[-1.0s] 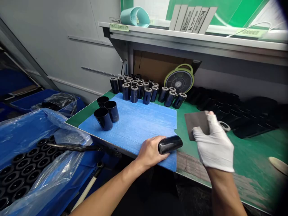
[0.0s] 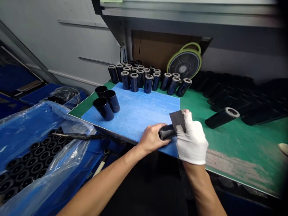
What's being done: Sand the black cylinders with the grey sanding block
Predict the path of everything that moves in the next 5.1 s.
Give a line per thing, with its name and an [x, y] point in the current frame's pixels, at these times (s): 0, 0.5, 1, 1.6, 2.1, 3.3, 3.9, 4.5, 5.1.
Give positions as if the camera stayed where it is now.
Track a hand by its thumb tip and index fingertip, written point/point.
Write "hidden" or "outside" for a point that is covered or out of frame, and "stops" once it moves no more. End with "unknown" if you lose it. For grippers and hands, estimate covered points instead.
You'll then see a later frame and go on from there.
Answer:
grey sanding block: [178, 122] [204, 111] [184, 119] [185, 124] [197, 124] [183, 137] [187, 137] [187, 133] [184, 128]
left hand: [171, 141]/[171, 128] [171, 141]/[170, 127] [170, 141]/[171, 127] [170, 140]/[171, 127] [169, 138]/[167, 123] stops
right hand: [187, 136]/[194, 122] [201, 111]/[217, 94] [191, 133]/[194, 119] [189, 126]/[193, 112] [197, 126]/[206, 114] [183, 130]/[184, 115] [186, 129]/[190, 115] [188, 128]/[183, 116] [192, 133]/[190, 119]

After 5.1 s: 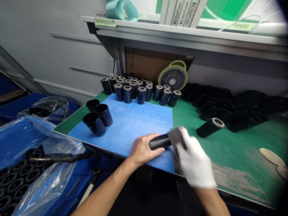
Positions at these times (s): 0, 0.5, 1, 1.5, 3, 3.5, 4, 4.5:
grey sanding block: [177, 140] [185, 147] [196, 162] [192, 159] [160, 118] [159, 114] [190, 169] [171, 149]
glossy black cylinder: [161, 142] [162, 145] [163, 137] [166, 138] [161, 138] stops
left hand: [163, 149]/[162, 134] [163, 153]/[161, 138] [163, 133]/[164, 124] [164, 115]/[169, 124] [156, 114]/[162, 119] [155, 112]/[164, 117] [155, 112]/[166, 123] [156, 113]/[165, 123]
right hand: [185, 145]/[182, 130] [188, 147]/[189, 132] [199, 163]/[206, 150] [193, 166]/[207, 153] [162, 119]/[164, 106] [162, 119]/[164, 105] [191, 180]/[205, 163] [174, 153]/[175, 134]

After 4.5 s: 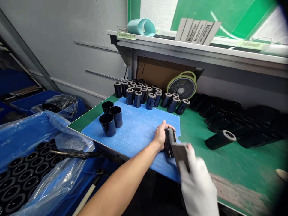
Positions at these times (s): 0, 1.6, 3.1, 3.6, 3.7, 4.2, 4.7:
grey sanding block: [181, 156] hidden [198, 160] [170, 156] [172, 159] [186, 143] hidden
glossy black cylinder: [170, 142] [172, 142] [171, 156] [164, 150] [164, 149] [168, 151] [167, 151]
left hand: [166, 119]/[174, 130] [165, 119]/[174, 131] [173, 166]/[170, 149] [169, 159]/[167, 145] [169, 159]/[167, 145] [170, 162]/[166, 147] [169, 162]/[166, 147]

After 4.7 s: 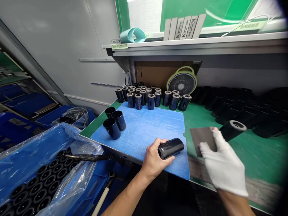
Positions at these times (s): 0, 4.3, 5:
glossy black cylinder: [171, 148] [220, 126] [220, 126]
glossy black cylinder: [112, 128] [172, 133] [170, 136]
left hand: [174, 159]/[169, 145] [168, 120]/[175, 119] [166, 118]/[173, 123]

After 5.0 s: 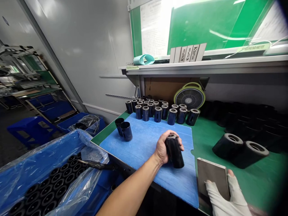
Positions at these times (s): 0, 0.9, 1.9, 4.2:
grey sanding block: hidden [190, 151] [219, 136] [202, 177]
glossy black cylinder: [175, 151] [175, 153] [176, 152] [178, 164]
left hand: [171, 132]/[178, 137] [172, 136]/[181, 145] [173, 137]/[183, 149] [185, 177]/[176, 160]

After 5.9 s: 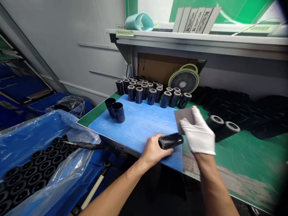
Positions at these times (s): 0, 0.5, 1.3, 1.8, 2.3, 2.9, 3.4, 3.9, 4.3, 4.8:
grey sanding block: [184, 120] [198, 147] [171, 128] [172, 135] [184, 143] [176, 148] [170, 130] [195, 133] [179, 136] [177, 129]
glossy black cylinder: [171, 141] [170, 139] [166, 139] [165, 140] [169, 140] [168, 140] [165, 138] [171, 139] [169, 139] [168, 138]
right hand: [184, 122]/[194, 111] [194, 144]/[206, 135] [179, 145]/[181, 128] [177, 138]/[178, 125] [183, 148]/[189, 133] [178, 145]/[172, 131] [176, 147]/[177, 131] [194, 131]/[206, 120] [182, 140]/[181, 128] [183, 140]/[184, 127]

